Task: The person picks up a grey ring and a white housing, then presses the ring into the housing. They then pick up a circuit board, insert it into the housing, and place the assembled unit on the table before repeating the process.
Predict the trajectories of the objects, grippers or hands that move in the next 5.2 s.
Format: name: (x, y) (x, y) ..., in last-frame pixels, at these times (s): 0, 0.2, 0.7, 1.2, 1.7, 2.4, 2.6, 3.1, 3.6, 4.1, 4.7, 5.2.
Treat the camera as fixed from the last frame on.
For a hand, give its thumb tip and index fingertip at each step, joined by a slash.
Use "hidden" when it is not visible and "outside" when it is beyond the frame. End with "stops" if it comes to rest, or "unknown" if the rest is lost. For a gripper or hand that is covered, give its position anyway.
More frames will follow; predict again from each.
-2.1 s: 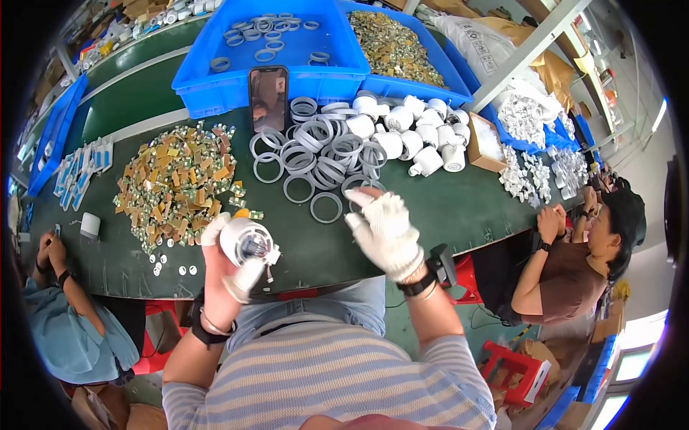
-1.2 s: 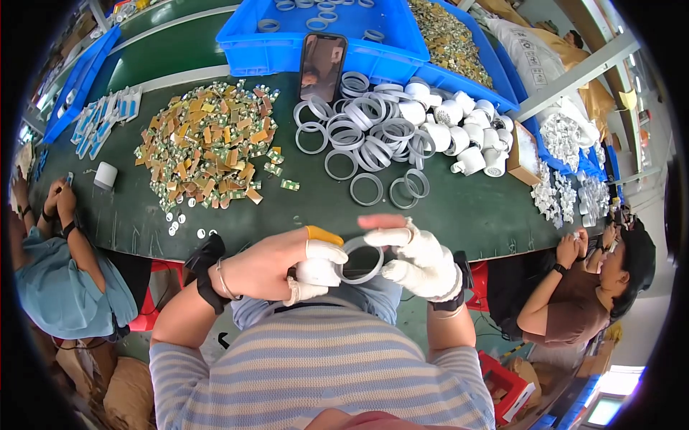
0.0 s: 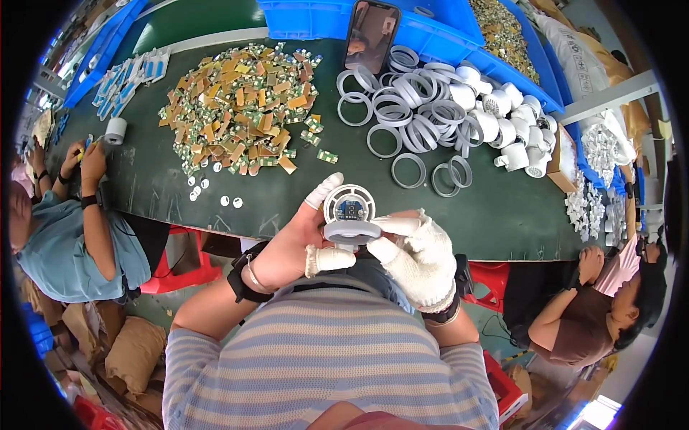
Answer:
white housing: (349, 207) (348, 208) (350, 208) (347, 253) (413, 218) (368, 239) (369, 247) (382, 245) (385, 244) (382, 245) (370, 244) (209, 160)
grey ring: (352, 231) (351, 231) (353, 227) (386, 222) (413, 217) hidden hidden hidden hidden hidden hidden hidden
small circuit board: (327, 157) (327, 157) (327, 157) (327, 157) (332, 150) (355, 216) (359, 229) (359, 241) (357, 247) (354, 247) (346, 238) hidden
left hand: (350, 263)/(339, 177) (352, 263)/(336, 176) (353, 261)/(334, 173) (361, 280)/(376, 234) (326, 166)/(337, 146) (345, 218)/(349, 199) (346, 239)/(349, 219) (347, 252)/(348, 235) (344, 257)/(348, 239) (344, 254)/(347, 240) (336, 248)/(338, 232) (154, 150)/(132, 126)
right hand: (372, 243)/(375, 224) (368, 248)/(373, 226) (372, 243)/(372, 224) (346, 251)/(357, 216) (403, 184)/(423, 185) (383, 237)/(385, 231) (377, 239)/(376, 232) (375, 248)/(380, 240) (374, 254)/(374, 246) (369, 256)/(373, 247) (356, 261)/(365, 227) (465, 175)/(473, 164)

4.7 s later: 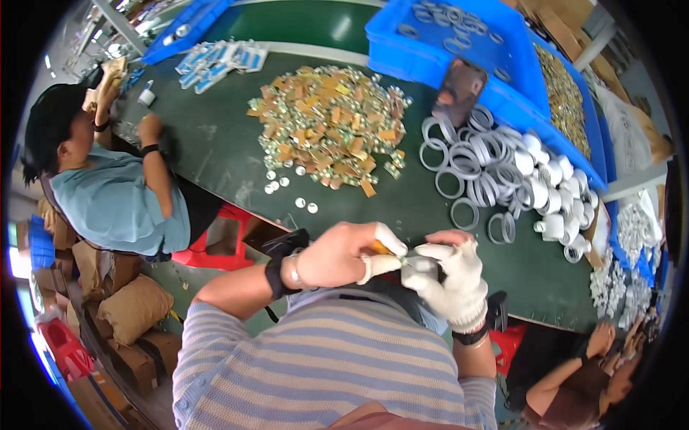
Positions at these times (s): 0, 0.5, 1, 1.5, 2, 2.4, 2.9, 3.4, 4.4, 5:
white housing: (418, 271) (293, 155) (215, 84) stops
white housing: (551, 227) (551, 227) (514, 236) (386, 237) (390, 272) (413, 232) (409, 235) (411, 243) (452, 243) (457, 242)
grey ring: (464, 214) (464, 214) (464, 214) (460, 210) (430, 270) (421, 257) (419, 263) (417, 257) (453, 240) (458, 239)
small circuit board: hidden hidden hidden hidden hidden (388, 166) (388, 166) (388, 166) hidden (389, 186)
left hand: (390, 267)/(395, 254) (237, 135)/(219, 106) (406, 253)/(417, 203) (394, 255)/(404, 207) (390, 290)/(424, 243) (407, 272)/(411, 200) (402, 285)/(405, 201) (405, 284)/(416, 215) (368, 166)/(377, 161) (376, 182)/(380, 176)
right hand: (405, 282)/(420, 254) (509, 227)/(517, 218) (496, 243)/(527, 224) (453, 233)/(456, 225) (437, 294)/(444, 276) (437, 270)/(435, 258) (430, 279)/(436, 261) (429, 269)/(445, 243) (454, 213)/(467, 211) (430, 274)/(438, 261)

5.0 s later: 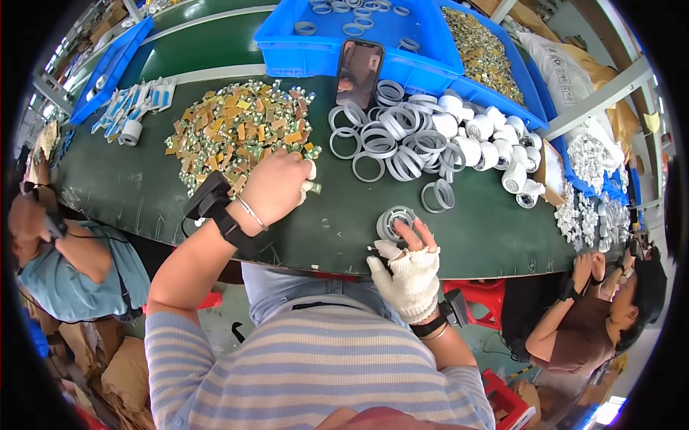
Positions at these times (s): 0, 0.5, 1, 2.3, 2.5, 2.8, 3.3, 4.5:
white housing: (396, 227) (396, 227) (373, 259) (322, 258) (312, 258) (145, 130) stops
white housing: hidden hidden hidden (521, 225) (521, 225) (521, 225) (436, 254) (328, 246)
grey ring: (444, 195) (444, 195) (444, 195) (444, 195) (444, 195) (444, 195) (444, 195) (360, 240)
small circuit board: (313, 187) (317, 195) (346, 243) hidden hidden hidden hidden hidden
left hand: (300, 187)/(302, 179) (298, 196)/(310, 183) (337, 254)/(344, 236) (341, 272)/(343, 260) (286, 256)/(285, 236) (134, 179)/(128, 163) (347, 268)/(358, 227) (316, 273)/(349, 242)
right hand: (377, 263)/(380, 248) (378, 258)/(380, 247) (372, 253)/(370, 246) (354, 268)/(361, 263) (362, 272)/(370, 238) (407, 231)/(418, 212) (427, 276)/(435, 226) (390, 256)/(391, 232)

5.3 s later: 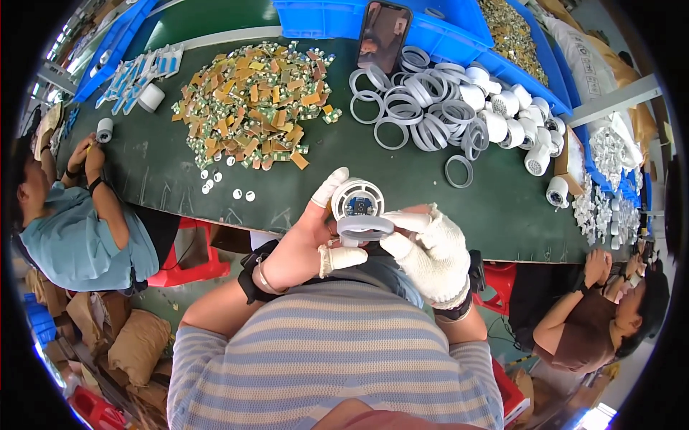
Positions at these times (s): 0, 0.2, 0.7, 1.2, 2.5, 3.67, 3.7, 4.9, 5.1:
white housing: (357, 202) (357, 201) (368, 220) (344, 198) (397, 224) (401, 249) (401, 248) (403, 235) (407, 235)
grey ring: (365, 227) (368, 228) (377, 236) (356, 228) (398, 217) hidden hidden hidden hidden
small circuit board: hidden hidden hidden hidden hidden (367, 226) (367, 226) (367, 239) (369, 241)
left hand: (360, 261)/(343, 173) (361, 259)/(340, 169) (371, 263)/(374, 197) (356, 249)/(333, 163) (359, 235)/(372, 176) (357, 232)/(360, 214) (357, 233)/(360, 214) (359, 251)/(361, 232) (363, 253)/(365, 235)
right hand: (385, 240)/(385, 220) (385, 241)/(388, 218) (364, 248)/(381, 189) (374, 248)/(378, 220) (389, 205)/(396, 197) (386, 233)/(391, 226) (385, 235)/(391, 228) (383, 250)/(386, 242) (384, 246)/(389, 237)

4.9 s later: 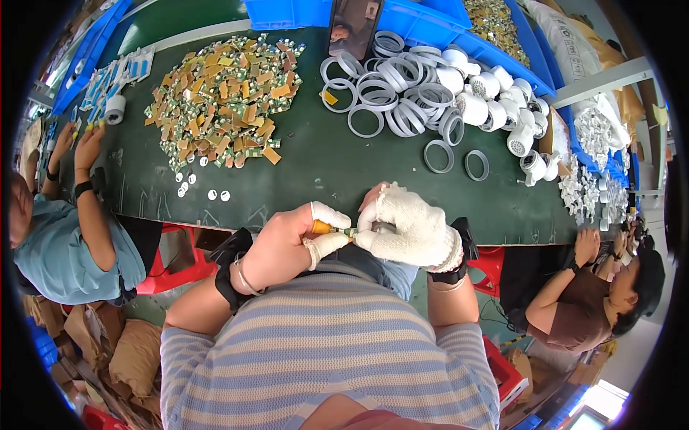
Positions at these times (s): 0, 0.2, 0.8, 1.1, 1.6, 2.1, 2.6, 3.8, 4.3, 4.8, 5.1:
white housing: (379, 229) (382, 230) (297, 238) (255, 241) (82, 125) stops
white housing: (533, 167) (533, 167) (533, 167) (533, 167) (548, 173) (467, 207) (318, 221) (310, 261) (311, 193) (329, 204) (323, 212)
grey ring: (476, 166) (476, 166) (476, 166) (476, 166) (476, 166) (476, 166) (463, 166) (353, 235) (341, 244) (348, 224) (342, 217)
left hand: (338, 245)/(340, 225) (342, 246)/(343, 228) (336, 245)/(340, 232) (255, 219)/(252, 200) (194, 170)/(170, 132) (350, 230)/(340, 153) (321, 221)/(314, 165) (317, 271)/(337, 234) (286, 218)/(313, 155) (337, 260)/(323, 162) (339, 255)/(329, 170)
right hand: (363, 243)/(366, 234) (363, 238)/(369, 229) (350, 242)/(357, 234) (355, 244)/(362, 201) (530, 160)/(541, 160) (419, 208)/(428, 164) (450, 180)/(455, 177) (377, 246)/(369, 229) (364, 267)/(354, 256) (371, 236)/(369, 218) (366, 220)/(372, 196)

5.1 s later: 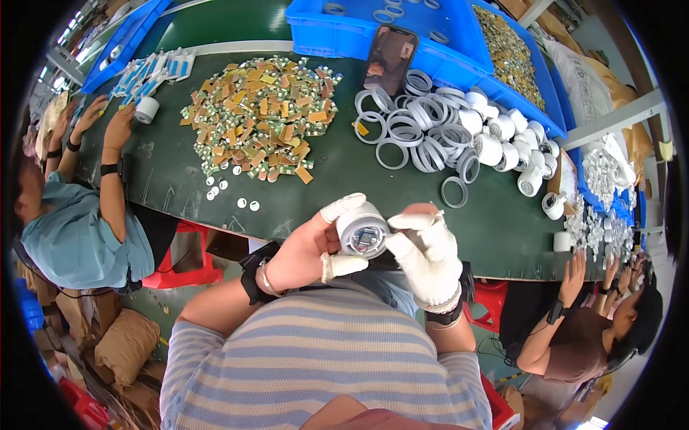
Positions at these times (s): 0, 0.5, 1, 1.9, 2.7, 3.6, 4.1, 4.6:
white housing: (361, 228) (368, 248) (414, 214) (395, 250) (400, 244) (368, 247) (224, 163) (148, 114)
white housing: (563, 241) (563, 241) (563, 241) (563, 241) (563, 241) (563, 241) (563, 241) (405, 277)
grey ring: (366, 238) (374, 244) (417, 210) hidden hidden hidden hidden hidden
small circuit board: hidden hidden (297, 188) (361, 226) (364, 247) (360, 241) hidden hidden
left hand: (359, 272)/(358, 195) (366, 279)/(376, 215) (289, 193)/(291, 181) (352, 234)/(353, 215) (358, 259)/(359, 243) (349, 253)/(349, 237) (192, 165)/(176, 136) (362, 259)/(377, 220)
right hand: (388, 242)/(395, 222) (371, 229)/(373, 219) (419, 219)/(425, 209) (380, 241)/(385, 236) (378, 254)/(382, 247) (373, 251)/(379, 234) (471, 207)/(485, 193) (384, 270)/(393, 225)

